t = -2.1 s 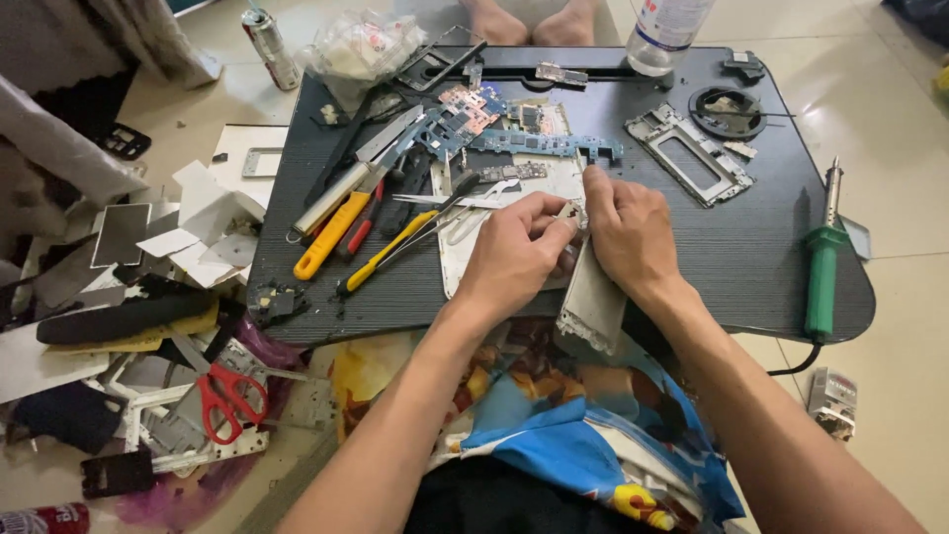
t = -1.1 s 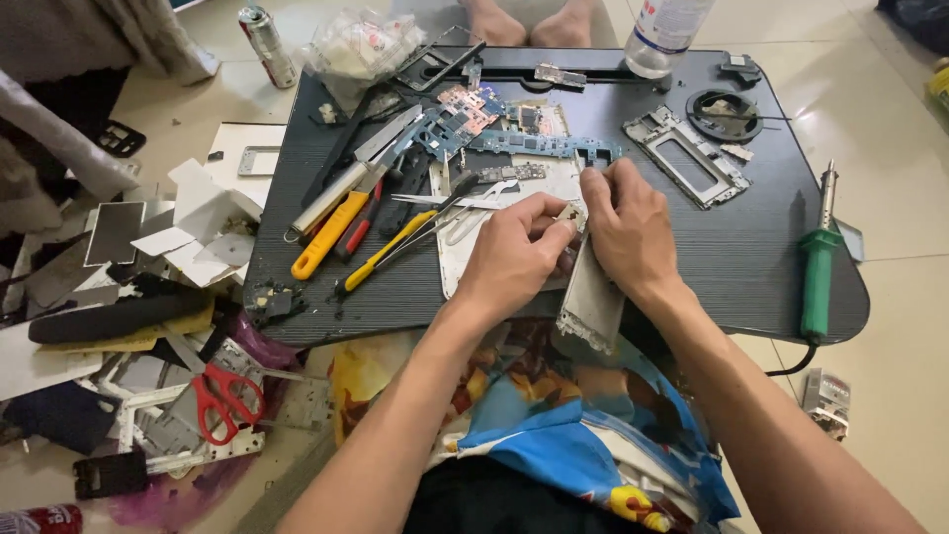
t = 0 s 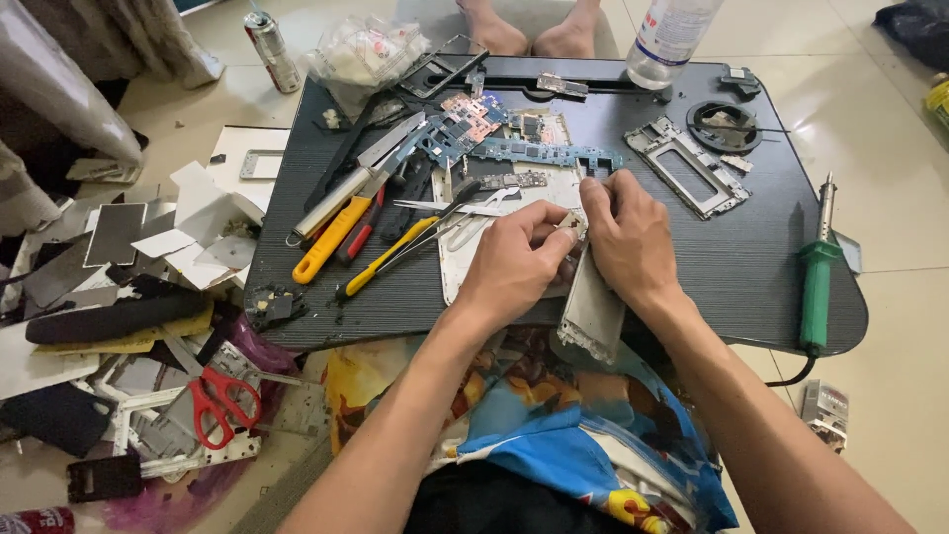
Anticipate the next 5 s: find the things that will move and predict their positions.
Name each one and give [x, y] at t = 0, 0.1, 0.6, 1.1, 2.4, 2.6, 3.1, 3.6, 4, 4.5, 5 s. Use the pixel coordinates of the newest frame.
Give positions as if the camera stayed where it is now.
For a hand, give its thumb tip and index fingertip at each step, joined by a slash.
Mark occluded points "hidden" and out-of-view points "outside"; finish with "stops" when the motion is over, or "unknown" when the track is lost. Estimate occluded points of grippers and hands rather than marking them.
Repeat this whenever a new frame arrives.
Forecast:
left hand: [566, 236]/[579, 230] [567, 236]/[580, 230] [566, 233]/[579, 227] [566, 233]/[574, 232] [570, 241]/[573, 251] [573, 237]/[576, 247] [577, 244]/[585, 252] [583, 256]/[589, 268] [581, 254]/[589, 262] [584, 252]/[596, 260] [588, 258]/[597, 269]
right hand: [587, 180]/[601, 214] [587, 180]/[600, 215] [589, 178]/[601, 213] [609, 170]/[595, 212] [614, 164]/[602, 219] [616, 160]/[604, 220] [616, 167]/[603, 223] [613, 175]/[598, 230] [609, 173]/[597, 231] [615, 168]/[598, 236] [612, 169]/[603, 238]

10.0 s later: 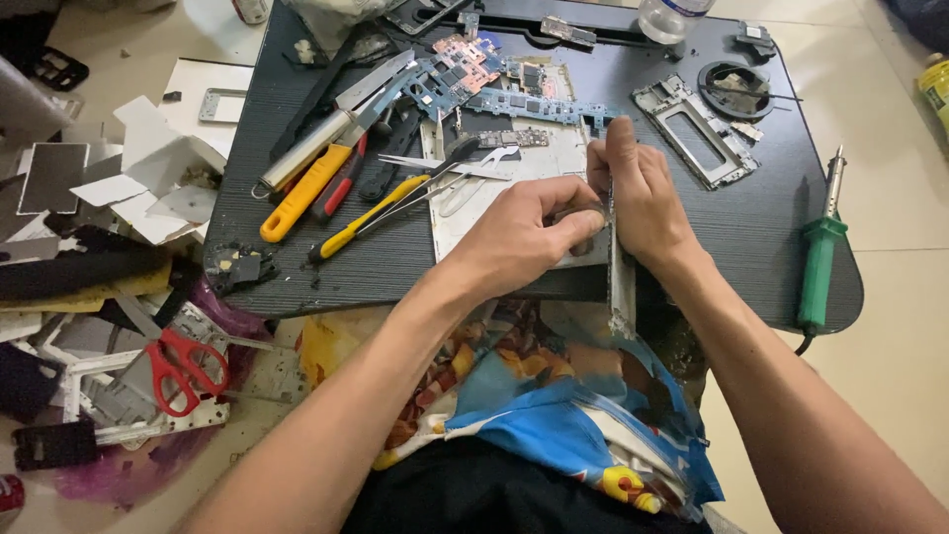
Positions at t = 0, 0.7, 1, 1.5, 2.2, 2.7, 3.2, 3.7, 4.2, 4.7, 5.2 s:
left hand: [591, 223]/[601, 234] [594, 218]/[608, 226] [593, 220]/[601, 233] [596, 226]/[600, 243] [600, 227]/[607, 236] [591, 223]/[604, 226] [593, 220]/[606, 227] [592, 224]/[596, 241] [597, 231]/[595, 244] [604, 246]/[605, 257] [595, 220]/[605, 234]

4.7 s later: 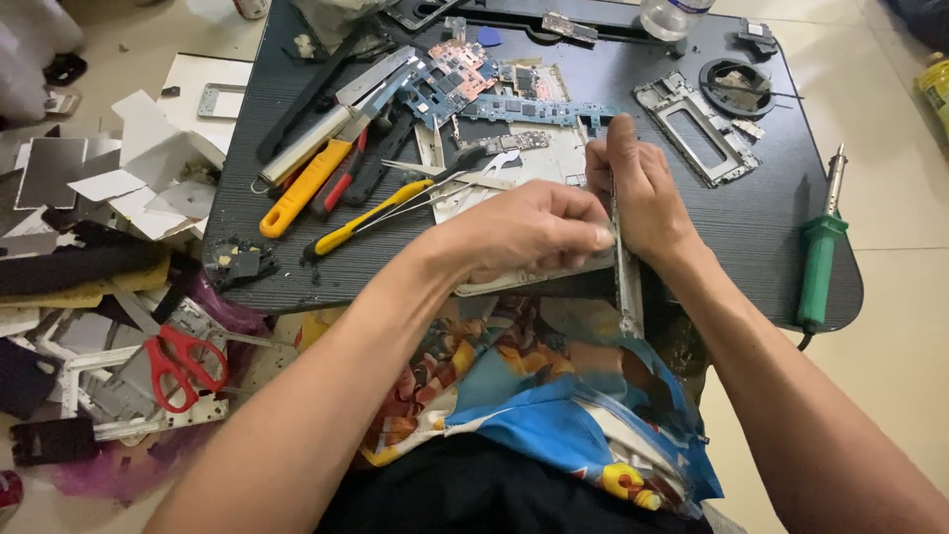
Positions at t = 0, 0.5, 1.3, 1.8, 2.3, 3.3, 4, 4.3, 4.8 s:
left hand: [605, 243]/[606, 254] [596, 216]/[606, 231] [605, 227]/[596, 242] [602, 233]/[596, 240] [597, 218]/[600, 230] [589, 219]/[604, 231] [611, 226]/[588, 242] [600, 225]/[602, 228] [604, 219]/[608, 228]

